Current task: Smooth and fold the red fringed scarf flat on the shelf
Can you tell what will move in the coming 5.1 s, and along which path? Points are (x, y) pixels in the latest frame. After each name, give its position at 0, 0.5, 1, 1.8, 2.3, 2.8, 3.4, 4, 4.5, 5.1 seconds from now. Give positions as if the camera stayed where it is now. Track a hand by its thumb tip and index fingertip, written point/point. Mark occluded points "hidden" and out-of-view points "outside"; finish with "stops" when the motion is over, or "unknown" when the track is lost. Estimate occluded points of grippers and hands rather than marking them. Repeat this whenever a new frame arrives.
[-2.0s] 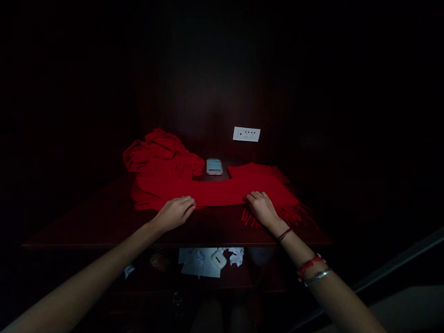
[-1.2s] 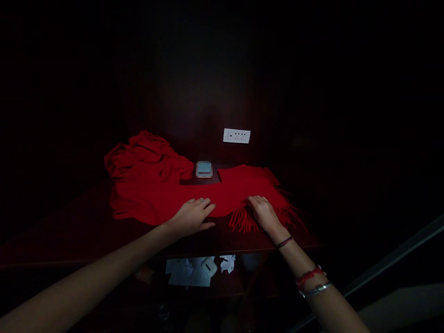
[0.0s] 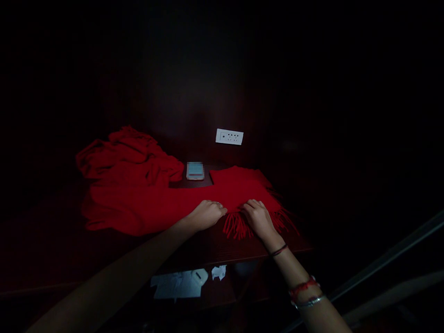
left hand: (222, 213)/(222, 215) (223, 215)/(221, 215) (219, 213)/(220, 215) (223, 212)/(222, 213) (224, 214)/(221, 213) (215, 189)/(214, 191) (195, 194)/(198, 186) (169, 224)/(183, 220) (189, 226)/(197, 226) (190, 223)/(188, 226)
right hand: (242, 210)/(240, 210) (251, 210)/(248, 206) (256, 212)/(251, 209) (234, 214)/(234, 212) (231, 215)/(231, 210) (231, 215)/(228, 213) (218, 222)/(217, 222) (227, 223)/(217, 216) (221, 224)/(215, 217) (208, 223)/(209, 225)

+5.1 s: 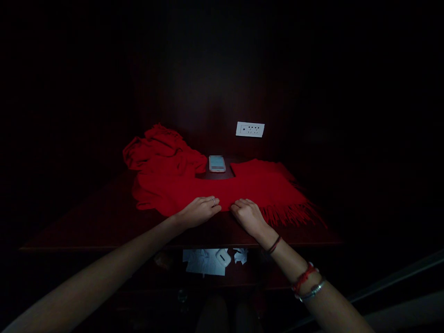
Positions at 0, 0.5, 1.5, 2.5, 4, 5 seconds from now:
red fringed scarf: (208, 191) (209, 196) (209, 195) (261, 183) (248, 187) (240, 184)
left hand: (217, 210)/(215, 212) (224, 182)/(223, 184) (219, 179)/(221, 176) (282, 158)/(284, 157) (260, 176)/(260, 175) (242, 190)/(251, 194)
right hand: (233, 210)/(234, 212) (235, 212)/(233, 213) (233, 209)/(228, 206) (312, 189)/(302, 184) (307, 194)/(300, 185) (300, 200)/(293, 196)

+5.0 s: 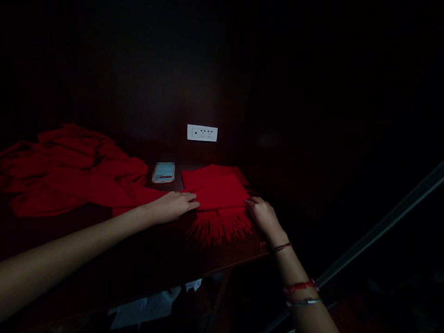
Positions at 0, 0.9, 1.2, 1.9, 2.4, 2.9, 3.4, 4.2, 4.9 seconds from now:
red fringed scarf: (184, 196) (178, 201) (177, 200) (182, 199) (177, 192) (170, 200) (158, 204) (154, 204) (159, 204)
left hand: (184, 205)/(198, 206) (208, 205)/(216, 203) (201, 207)/(210, 205) (197, 192)/(194, 183) (174, 181)/(170, 183) (142, 217)/(153, 188) (101, 204)/(117, 187) (128, 202)/(151, 190) (176, 195)/(183, 192)
right hand: (249, 206)/(244, 203) (250, 206)/(245, 202) (249, 209)/(244, 206) (219, 186)/(218, 176) (220, 191)/(222, 182) (221, 191)/(222, 182) (224, 191)/(224, 182) (181, 216)/(175, 193) (201, 202)/(195, 191)

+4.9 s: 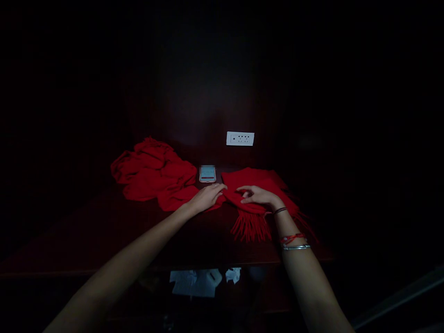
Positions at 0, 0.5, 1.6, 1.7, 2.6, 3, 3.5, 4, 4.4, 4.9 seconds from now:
red fringed scarf: (208, 200) (206, 199) (205, 194) (203, 196) (193, 205) (190, 199) stops
left hand: (221, 194)/(227, 191) (225, 201)/(224, 199) (198, 192)/(201, 184) (190, 191)/(194, 182) (213, 203)/(223, 190) (225, 213)/(232, 204) (229, 214)/(238, 211) (257, 207)/(259, 208) (255, 212)/(256, 211) (236, 216)/(238, 212)
right hand: (242, 202)/(235, 191) (250, 210)/(239, 191) (253, 205)/(248, 199) (253, 206)/(249, 200) (245, 208)/(240, 205) (263, 194)/(259, 193) (279, 214)/(274, 210) (279, 210)/(277, 212) (280, 215)/(279, 218) (261, 200)/(258, 202)

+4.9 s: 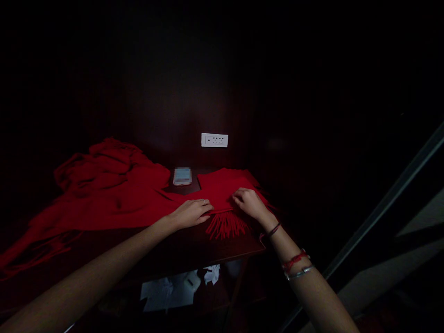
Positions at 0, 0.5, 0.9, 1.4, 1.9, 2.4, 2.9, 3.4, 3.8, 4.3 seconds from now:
left hand: (211, 216)/(214, 211) (188, 205)/(193, 196) (189, 206)/(193, 201) (186, 203)/(188, 200) (188, 217)/(192, 208) (184, 211)/(186, 210) (188, 219)/(190, 214) (180, 215)/(200, 211) (189, 214)/(198, 208) (193, 208)/(190, 209)

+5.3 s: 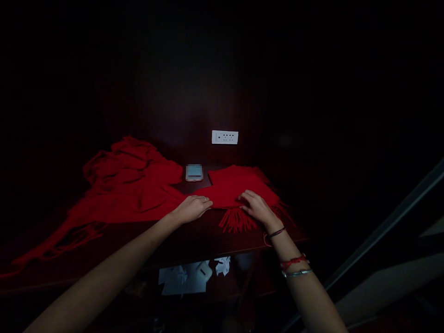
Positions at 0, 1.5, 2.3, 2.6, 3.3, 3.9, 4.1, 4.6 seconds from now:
left hand: (210, 207)/(208, 208) (215, 208)/(215, 206) (243, 204)/(242, 204) (244, 204)/(243, 204) (243, 208)/(242, 207) (227, 210)/(229, 209) (220, 213)/(222, 211) (219, 210)/(220, 210)
right hand: (239, 206)/(237, 201) (251, 201)/(249, 203) (257, 201)/(253, 202) (257, 201)/(253, 202) (265, 202)/(261, 201) (245, 208)/(244, 207) (238, 211)/(236, 209) (228, 210)/(227, 206)

